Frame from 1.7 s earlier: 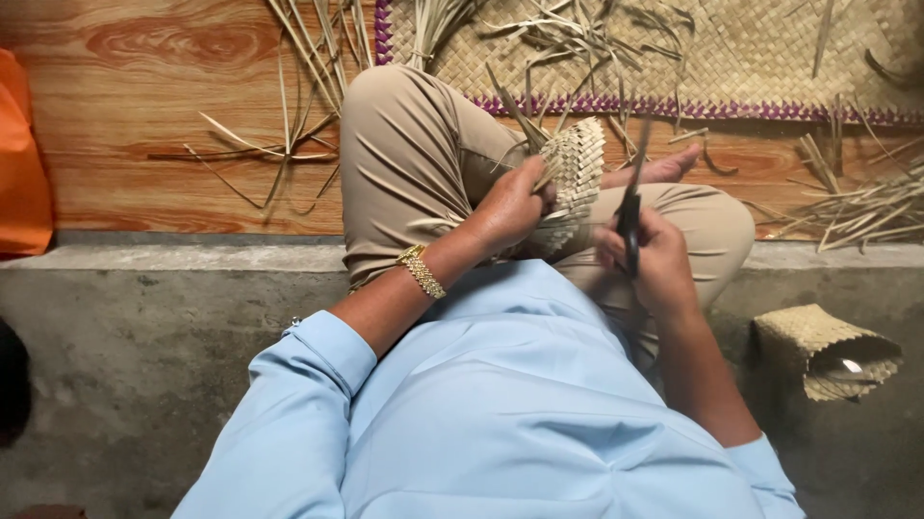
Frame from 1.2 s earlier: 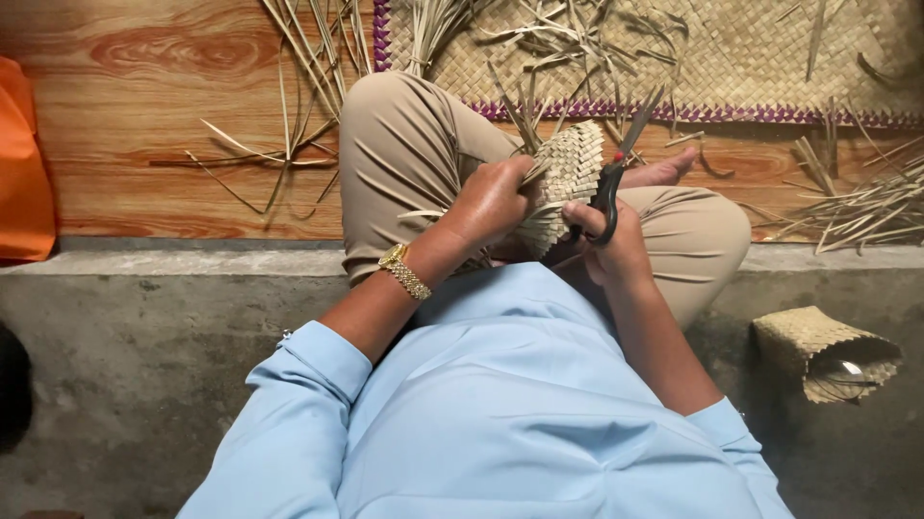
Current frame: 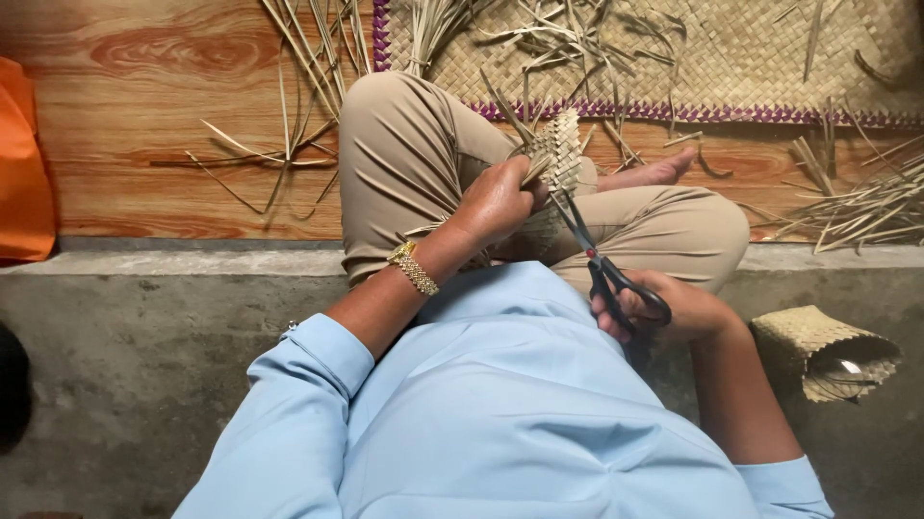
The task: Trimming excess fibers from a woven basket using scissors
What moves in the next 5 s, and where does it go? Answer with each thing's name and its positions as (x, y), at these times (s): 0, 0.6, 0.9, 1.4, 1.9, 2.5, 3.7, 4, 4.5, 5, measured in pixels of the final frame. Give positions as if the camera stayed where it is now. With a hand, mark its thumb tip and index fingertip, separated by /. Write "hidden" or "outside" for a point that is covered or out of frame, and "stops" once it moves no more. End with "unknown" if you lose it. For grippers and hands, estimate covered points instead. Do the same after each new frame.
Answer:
black-handled scissors: (593, 255) (578, 226) (572, 223) (635, 183) (599, 169) (593, 234) (569, 218) (566, 213) (616, 177) (612, 264)
small woven basket with loose fibers: (553, 170) (556, 168) (553, 168) (563, 179) (558, 175) (544, 166) (549, 164) (547, 164) (572, 169) (575, 161)
left hand: (540, 188)/(529, 187) (535, 201)/(536, 199) (529, 201)/(533, 198) (522, 197)/(524, 187) (525, 196)/(526, 179) (541, 188)/(537, 193) (550, 186)/(535, 192) (546, 184)/(532, 188) (546, 182)/(537, 187) (547, 175)/(545, 182)
right hand: (614, 296)/(602, 313) (615, 247)/(576, 281) (603, 247)/(572, 278) (577, 224)/(606, 203) (548, 206)/(575, 200) (595, 281)/(592, 288) (594, 239)/(569, 273) (592, 236)/(571, 267) (578, 215)/(595, 211) (628, 309)/(616, 319)

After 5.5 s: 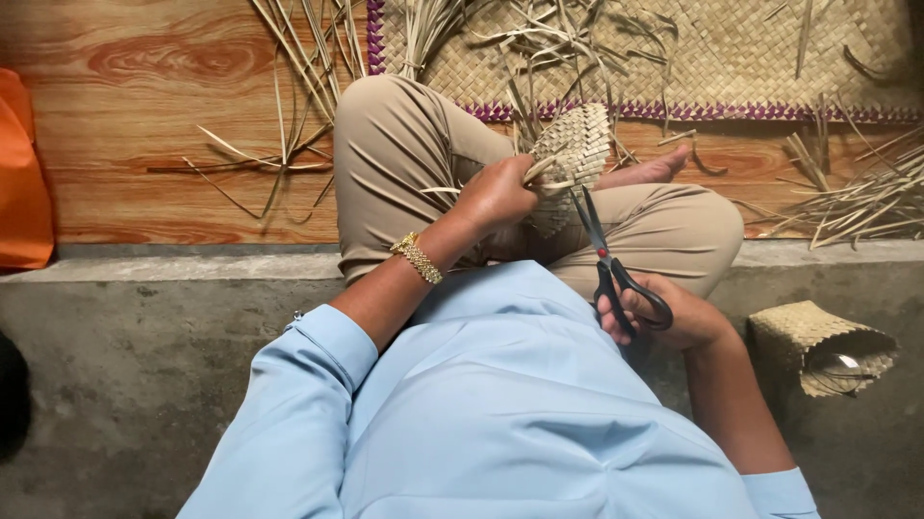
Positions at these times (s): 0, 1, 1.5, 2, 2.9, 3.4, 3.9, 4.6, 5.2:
black-handled scissors: (603, 255) (587, 235) (578, 221) (627, 155) (638, 152) (623, 156) (607, 218) (606, 230) (629, 152)
small woven basket with loose fibers: (567, 166) (566, 166) (562, 165) (574, 168) (577, 168) (571, 161) (569, 159) (552, 151) (572, 181)
bunch of trimmed fibers: (527, 147) (526, 149) (525, 149) (545, 133) hidden hidden hidden hidden hidden
left hand: (535, 192)/(531, 183) (568, 190)/(558, 193) (564, 189)/(557, 190) (581, 169)/(571, 164) (570, 185)/(562, 173) (557, 181)/(554, 184) (544, 166)/(549, 170) (553, 171)/(547, 158) (582, 163)/(563, 164)
right hand: (619, 291)/(603, 307) (606, 263)/(582, 288) (600, 249)/(580, 277) (564, 195)/(592, 189) (579, 187)/(602, 190) (573, 192)/(593, 189) (595, 260)/(596, 259) (599, 280)/(595, 283) (571, 194)/(594, 203)

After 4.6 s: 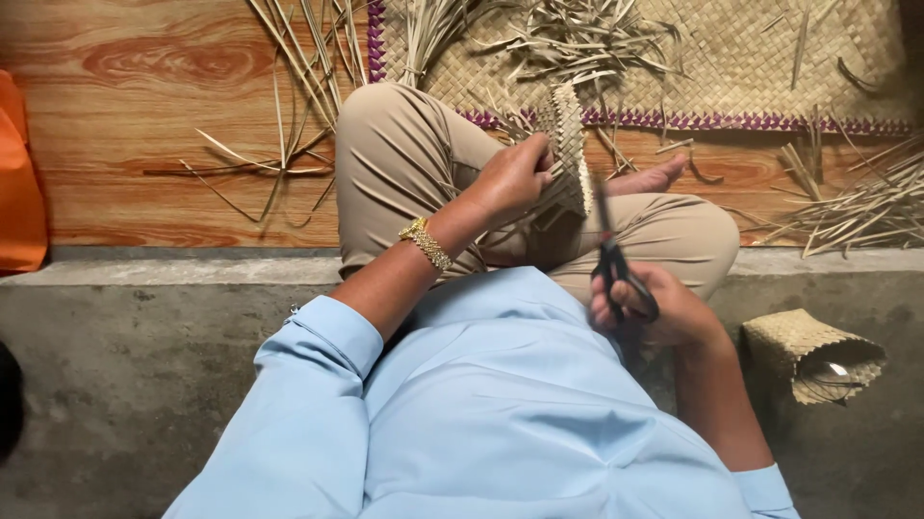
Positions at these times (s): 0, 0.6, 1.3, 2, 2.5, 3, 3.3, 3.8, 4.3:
black-handled scissors: (606, 239) (630, 163) (607, 250) (585, 260) (575, 252) (633, 209) (629, 189) (600, 221) (600, 276)
small woven basket with loose fibers: (553, 159) (573, 191) (557, 203) (555, 196) (554, 196) (566, 206) (565, 205) (555, 199) (560, 199)
left hand: (554, 179)/(548, 166) (584, 173)/(565, 173) (565, 195)/(553, 200) (548, 224)/(545, 220) (544, 227)/(540, 222) (530, 209)/(531, 206) (562, 234)/(544, 221) (547, 211)/(546, 205) (557, 212)/(555, 206)
right hand: (599, 289)/(595, 291) (572, 203)/(594, 212) (621, 290)/(603, 302) (623, 285)/(589, 313) (613, 273)/(581, 305) (578, 250)/(604, 231) (572, 234)/(589, 233) (581, 268)/(590, 267) (624, 317)/(605, 331)

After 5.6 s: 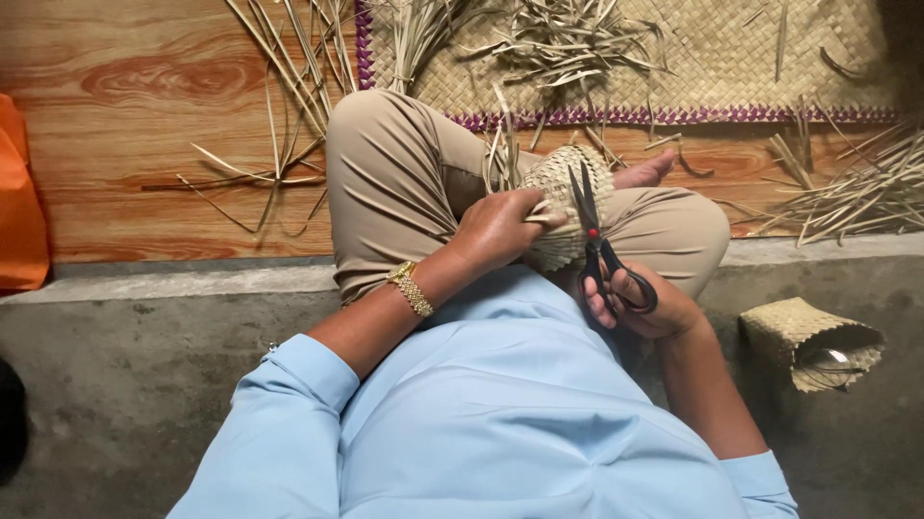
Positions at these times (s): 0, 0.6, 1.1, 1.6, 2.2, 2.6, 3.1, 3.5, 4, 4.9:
black-handled scissors: (593, 236) (603, 266) (596, 263) (585, 249) (661, 192) (635, 178) (599, 190) (604, 272) (595, 252) (574, 238)
small woven basket with loose fibers: (563, 202) (561, 187) (559, 190) (553, 188) (570, 193) (558, 198) (551, 197) (553, 188) (552, 189) (545, 191)
left hand: (558, 220)/(539, 219) (552, 219)/(549, 210) (554, 228)/(553, 217) (551, 226)/(547, 221) (544, 214)/(543, 207) (532, 213)/(513, 217) (547, 205)/(537, 211) (552, 205)/(546, 213) (556, 209)/(551, 209) (548, 210)/(543, 214)
right hand: (616, 267)/(588, 289) (637, 309)/(609, 320) (635, 295)/(602, 316) (629, 275)/(585, 301) (605, 237)/(627, 221) (571, 225)/(589, 212) (561, 232)/(580, 219) (642, 311)/(610, 326) (641, 281)/(596, 307) (615, 259)/(587, 291)

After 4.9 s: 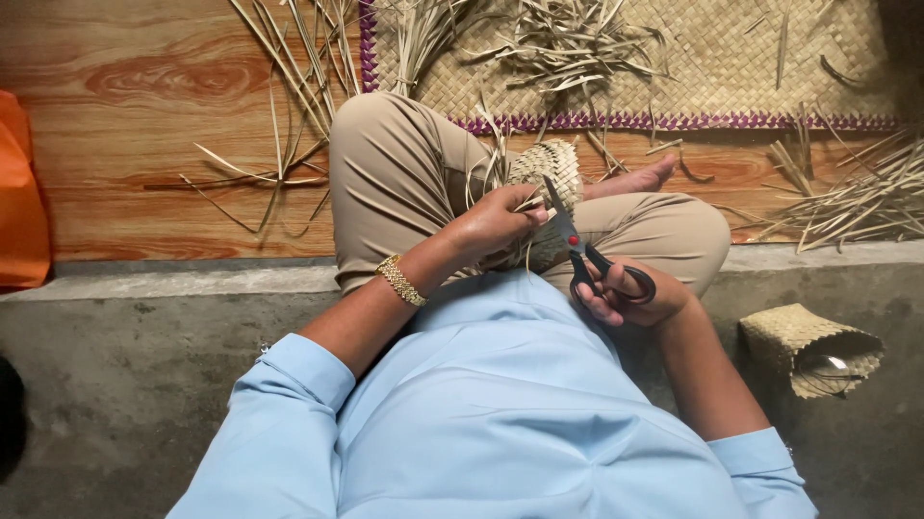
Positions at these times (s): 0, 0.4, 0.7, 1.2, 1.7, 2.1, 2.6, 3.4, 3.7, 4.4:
black-handled scissors: (575, 242) (665, 193) (651, 198) (672, 179) (675, 184) (658, 188) (618, 244) (586, 243) (573, 236) (709, 210)
small woven basket with loose fibers: (546, 195) (565, 203) (565, 208) (564, 220) (580, 208) (583, 213) (556, 205) (555, 206) (548, 200) (593, 226)
bunch of trimmed fibers: (494, 167) (496, 171) (495, 175) (536, 149) (589, 115) (589, 115) hidden hidden hidden hidden
left hand: (548, 214)/(543, 218) (545, 221)/(539, 222) (545, 224)/(538, 225) (726, 128)/outside (567, 184)/(573, 189) (576, 207)/(578, 210) (565, 201)/(556, 200) (557, 216)/(550, 213) (551, 216)/(548, 213) (547, 226)/(549, 221)
right hand: (615, 263)/(586, 295) (609, 237)/(629, 226) (583, 250)/(602, 231) (607, 218)/(620, 212) (601, 209)/(616, 205) (587, 222)/(606, 220) (620, 285)/(602, 303) (612, 269)/(578, 302) (597, 260)/(569, 293) (655, 227)/(677, 225)

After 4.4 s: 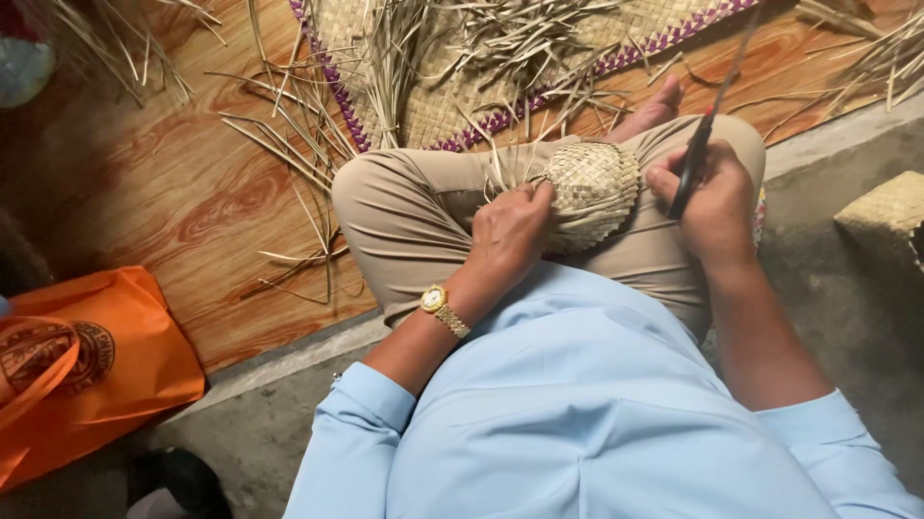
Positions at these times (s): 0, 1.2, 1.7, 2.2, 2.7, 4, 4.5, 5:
black-handled scissors: (706, 127) (586, 140) (581, 142) (558, 145) (593, 237) (584, 155) (552, 147) (582, 142)
small woven basket with loose fibers: (586, 195) (535, 191) (529, 197) (529, 193) (525, 188) (517, 189) (520, 187) (537, 184)
few trimmed fiber strips: (505, 173) (485, 175) (487, 177) (487, 168) (489, 162) (485, 164) (480, 113) hidden
left hand: (541, 212)/(540, 207) (529, 228)/(508, 208) (520, 217)/(527, 213) (528, 206)/(517, 204) (520, 196)/(520, 200) (517, 198)/(516, 199) (481, 120)/(477, 124) (511, 162)/(516, 164)
right hand: (653, 169)/(679, 155) (545, 199)/(564, 178) (540, 202)/(562, 183) (545, 197)/(561, 180) (635, 271)/(624, 288) (563, 214)/(578, 198) (534, 210)/(557, 202) (542, 202)/(568, 194)

